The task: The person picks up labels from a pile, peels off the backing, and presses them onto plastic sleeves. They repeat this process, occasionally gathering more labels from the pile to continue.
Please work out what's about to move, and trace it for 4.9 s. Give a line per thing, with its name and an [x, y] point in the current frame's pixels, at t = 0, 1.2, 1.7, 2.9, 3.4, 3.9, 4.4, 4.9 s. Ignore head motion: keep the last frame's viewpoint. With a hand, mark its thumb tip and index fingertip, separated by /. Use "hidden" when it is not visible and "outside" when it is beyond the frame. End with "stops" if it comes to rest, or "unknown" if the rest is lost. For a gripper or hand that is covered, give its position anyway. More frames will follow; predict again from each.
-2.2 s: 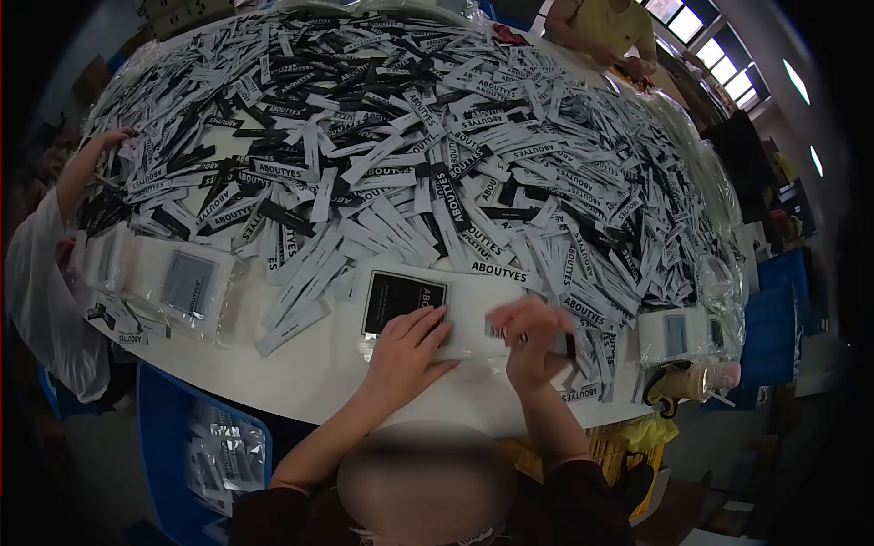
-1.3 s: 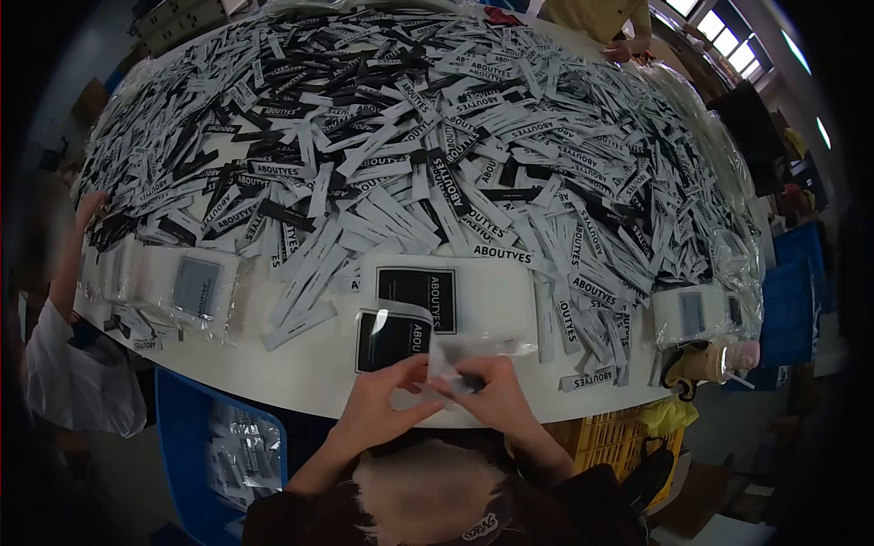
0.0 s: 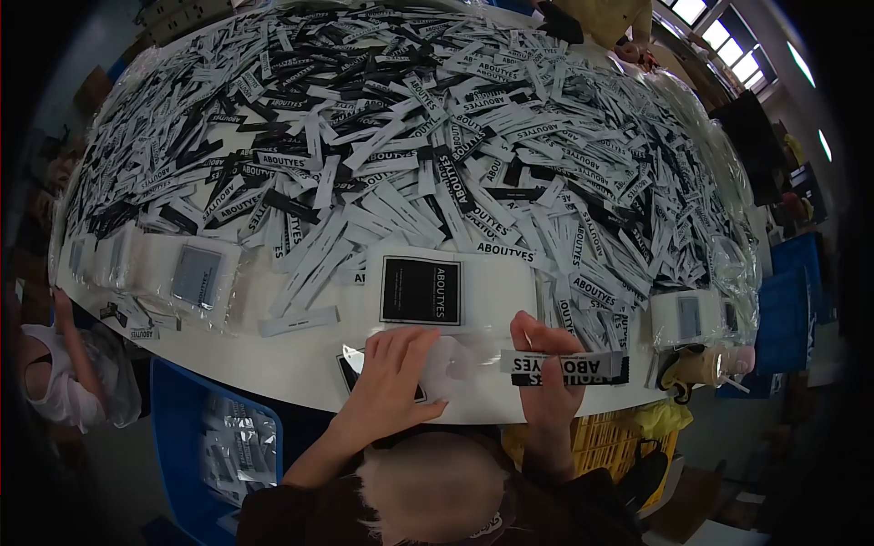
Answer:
frosted plastic sleeve with black print: [417, 369] [414, 389] [428, 410] [241, 450] hidden hidden hidden hidden
small bunch of black and white labels: [567, 369] [456, 371] [419, 410] hidden hidden hidden hidden hidden
frosted plastic sleeve with black print: [453, 291] [453, 291] [453, 291] [453, 291] [453, 293] [450, 301] [441, 297] [417, 342]
small bunch of black and white labels: hidden hidden hidden [452, 168] [511, 173] [549, 406] [499, 387] [425, 396]
left hand: [440, 400]/[437, 334] [401, 367]/[403, 361] [413, 399]/[413, 386] [205, 430]/[203, 445] [478, 345]/[480, 325] [444, 321]/[445, 303] [407, 329]/[407, 309] [415, 383]/[418, 366]
right hand: [543, 356]/[535, 328] [489, 347]/[499, 311] [438, 396]/[433, 394] [452, 174]/[457, 165] [481, 181]/[485, 187] [519, 391]/[516, 393] [466, 379]/[470, 394] [417, 400]/[424, 383]

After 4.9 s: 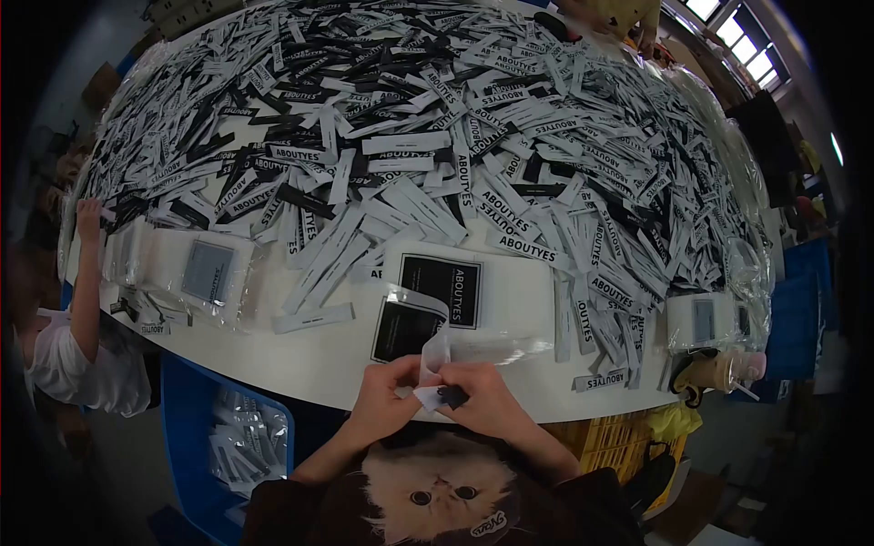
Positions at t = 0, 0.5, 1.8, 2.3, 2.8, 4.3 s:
frosted plastic sleeve with black print: [434, 341] [385, 370] [390, 368] [405, 392] [421, 409] hidden
small bunch of black and white labels: [441, 397] [415, 403] [518, 367] [460, 370] [422, 409] hidden
left hand: [431, 383]/[435, 366] [416, 395]/[416, 372] [433, 397]/[438, 351] [405, 372]/[404, 335] [414, 399]/[417, 389] [473, 348]/[485, 318]
right hand: [433, 401]/[440, 384] [426, 408]/[419, 360] [511, 352]/[496, 339] [458, 365]/[466, 335] [436, 399]/[429, 396] [474, 161]/[484, 153]

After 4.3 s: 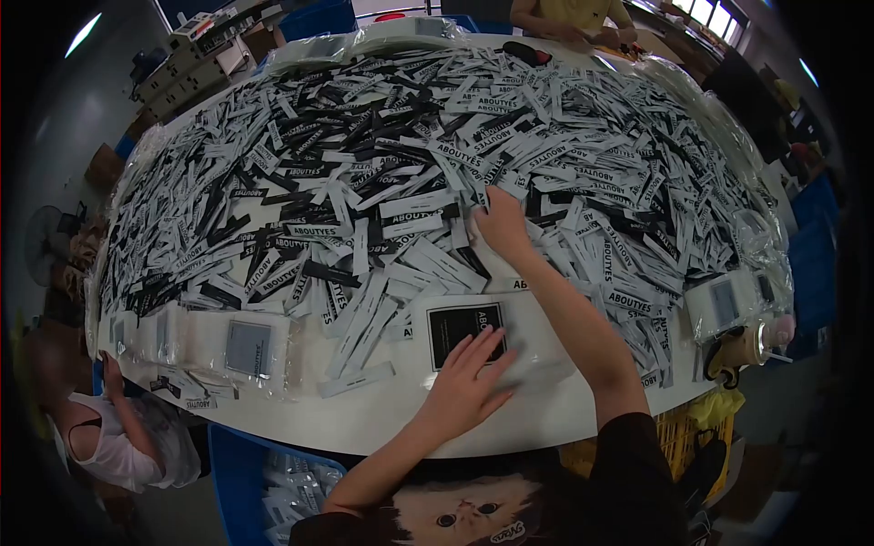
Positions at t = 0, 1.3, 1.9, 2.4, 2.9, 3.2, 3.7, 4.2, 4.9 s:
frosted plastic sleeve with black print: [494, 332] [503, 338] [510, 376] [476, 396] [472, 393] [496, 413] [514, 411] [505, 427] [496, 434]
small bunch of black and white labels: [483, 198] [559, 406] [544, 386] [507, 421] [503, 427] [542, 416] [586, 396] [568, 391] [498, 432]
left hand: [506, 383]/[512, 354] [470, 354]/[470, 345] [497, 422]/[515, 391] [504, 411]/[499, 395] [493, 420]/[491, 407] [507, 436]/[513, 428] [520, 437]/[524, 398] [502, 404]/[496, 373] [500, 418]/[496, 410]
right hand: [478, 209]/[485, 200] [537, 394]/[543, 398] [532, 387]/[532, 393] [503, 420]/[508, 377] [513, 416]/[511, 382] [527, 428]/[526, 399] [572, 390]/[568, 375] [550, 395]/[543, 377] [515, 423]/[506, 423]

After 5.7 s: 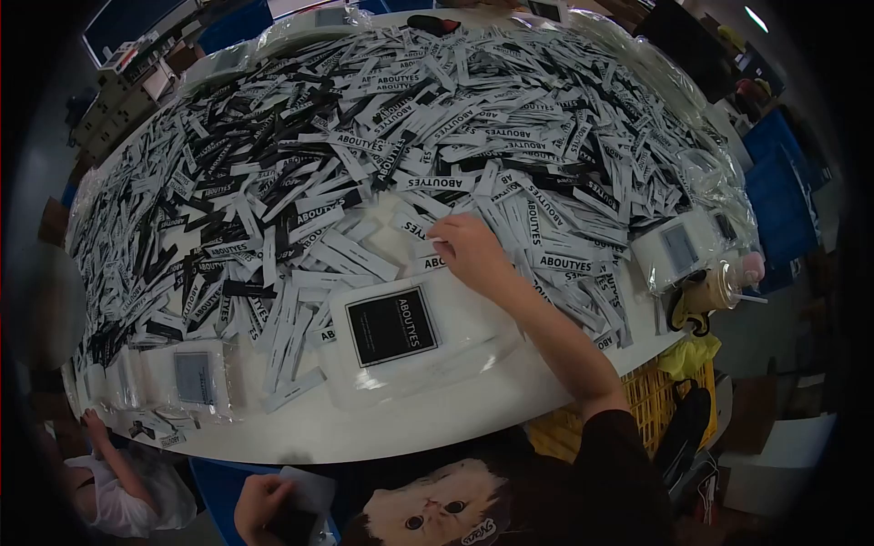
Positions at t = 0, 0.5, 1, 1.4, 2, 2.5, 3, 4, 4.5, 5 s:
frosted plastic sleeve with black print: [423, 321] [423, 321] [417, 326] [418, 324] [425, 367] [371, 381] [370, 378] [404, 407] [414, 421] [424, 437]
small bunch of black and white labels: hidden [425, 181] [502, 199] [536, 397] [475, 372] [421, 397] [440, 401] [524, 388] [455, 380] [419, 437]
left hand: [292, 488]/[289, 496] [390, 417]/[392, 402] [433, 356]/[413, 325] [402, 344]/[395, 314] [425, 419]/[435, 385] [386, 398]/[378, 385] [392, 400]/[378, 386] [443, 425]/[420, 389] [408, 402]/[388, 366] [397, 417]/[400, 410]
right hand: [434, 243]/[434, 235] [437, 189]/[428, 175] [474, 179]/[463, 188] [529, 378]/[530, 377] [454, 370]/[457, 379] [399, 415]/[390, 391] [422, 392]/[412, 354] [518, 395]/[503, 392] [439, 390]/[430, 373] [450, 426]/[444, 429]

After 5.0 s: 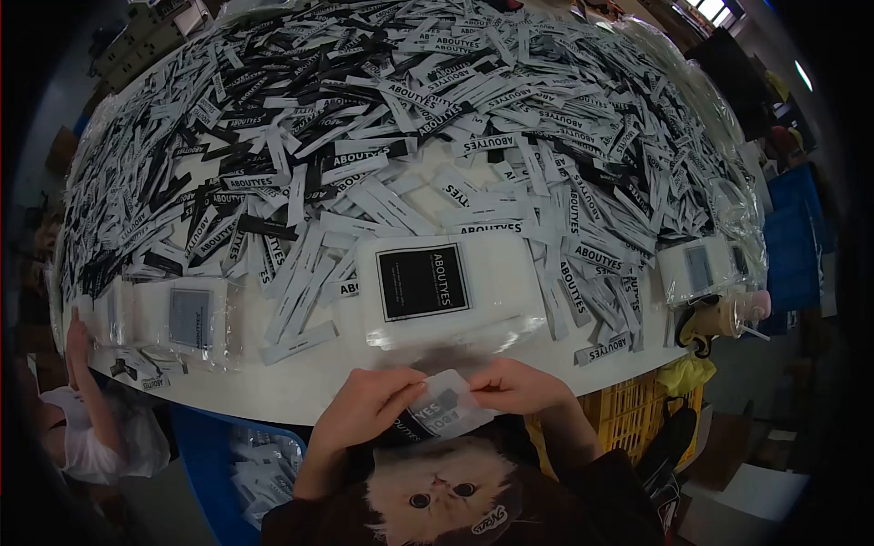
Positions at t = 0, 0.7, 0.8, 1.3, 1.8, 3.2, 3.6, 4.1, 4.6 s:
frosted plastic sleeve with black print: [434, 411] [422, 402] [400, 397] hidden hidden hidden hidden hidden hidden
small bunch of black and white labels: [436, 411] [422, 404] [400, 400] hidden hidden hidden hidden hidden hidden
frosted plastic sleeve with black print: [456, 278] [456, 278] [456, 278] [456, 278] [445, 286] [418, 333] [378, 348] [386, 352] [404, 389]
small bunch of black and white labels: hidden hidden hidden [470, 141] [426, 128] [438, 380] [440, 389] [464, 389] [503, 387]
left hand: [419, 387]/[422, 380] [420, 387]/[415, 378] [379, 378]/[379, 375] [296, 431]/[287, 415] [465, 334]/[462, 300] [426, 386]/[422, 356] [407, 374]/[404, 358] [403, 394]/[378, 379] [441, 411]/[413, 366]
right hand: [469, 403]/[459, 405] [435, 392]/[437, 388] [432, 382]/[431, 375] [475, 147]/[470, 133] [406, 131]/[412, 138] [422, 390]/[425, 372] [426, 386]/[420, 332] [444, 387]/[435, 348] [481, 386]/[478, 373]

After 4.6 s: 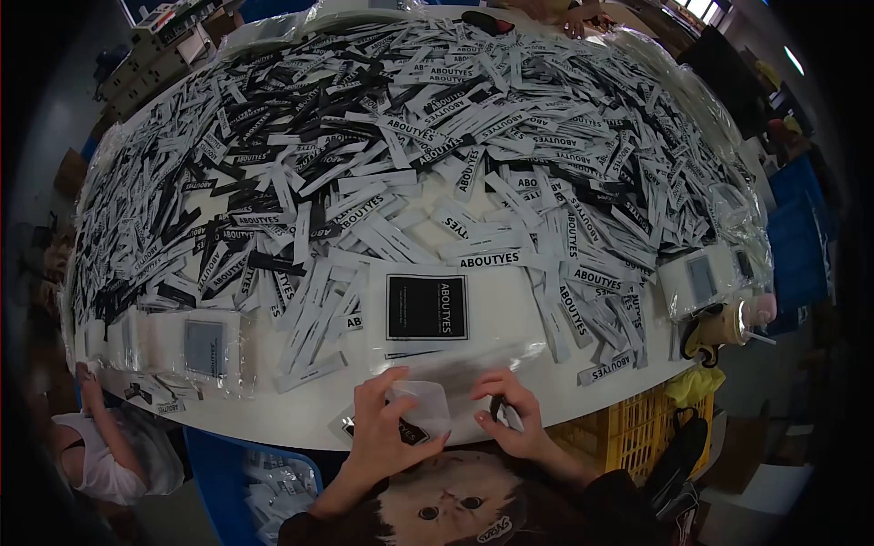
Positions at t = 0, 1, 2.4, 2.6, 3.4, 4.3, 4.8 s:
frosted plastic sleeve with black print: [410, 415] [413, 422] [397, 432] [376, 444] hidden hidden hidden
small bunch of black and white labels: [503, 411] [457, 380] [399, 434] [378, 446] hidden hidden hidden
heap of mostly black labels: [325, 134] [325, 134] [325, 134] [325, 134] [325, 134] [303, 126] [319, 168]
left hand: [444, 435]/[416, 394] [404, 398]/[404, 394] [392, 416]/[390, 407] [354, 423]/[356, 424] [182, 204]/[172, 187] [281, 133]/[281, 126] [266, 183]/[261, 160]
right hand: [482, 410]/[478, 399] [502, 351]/[483, 325] [416, 428]/[415, 419] [395, 431]/[393, 424] [430, 322]/[425, 288] [318, 119]/[326, 102] [402, 154]/[403, 161]

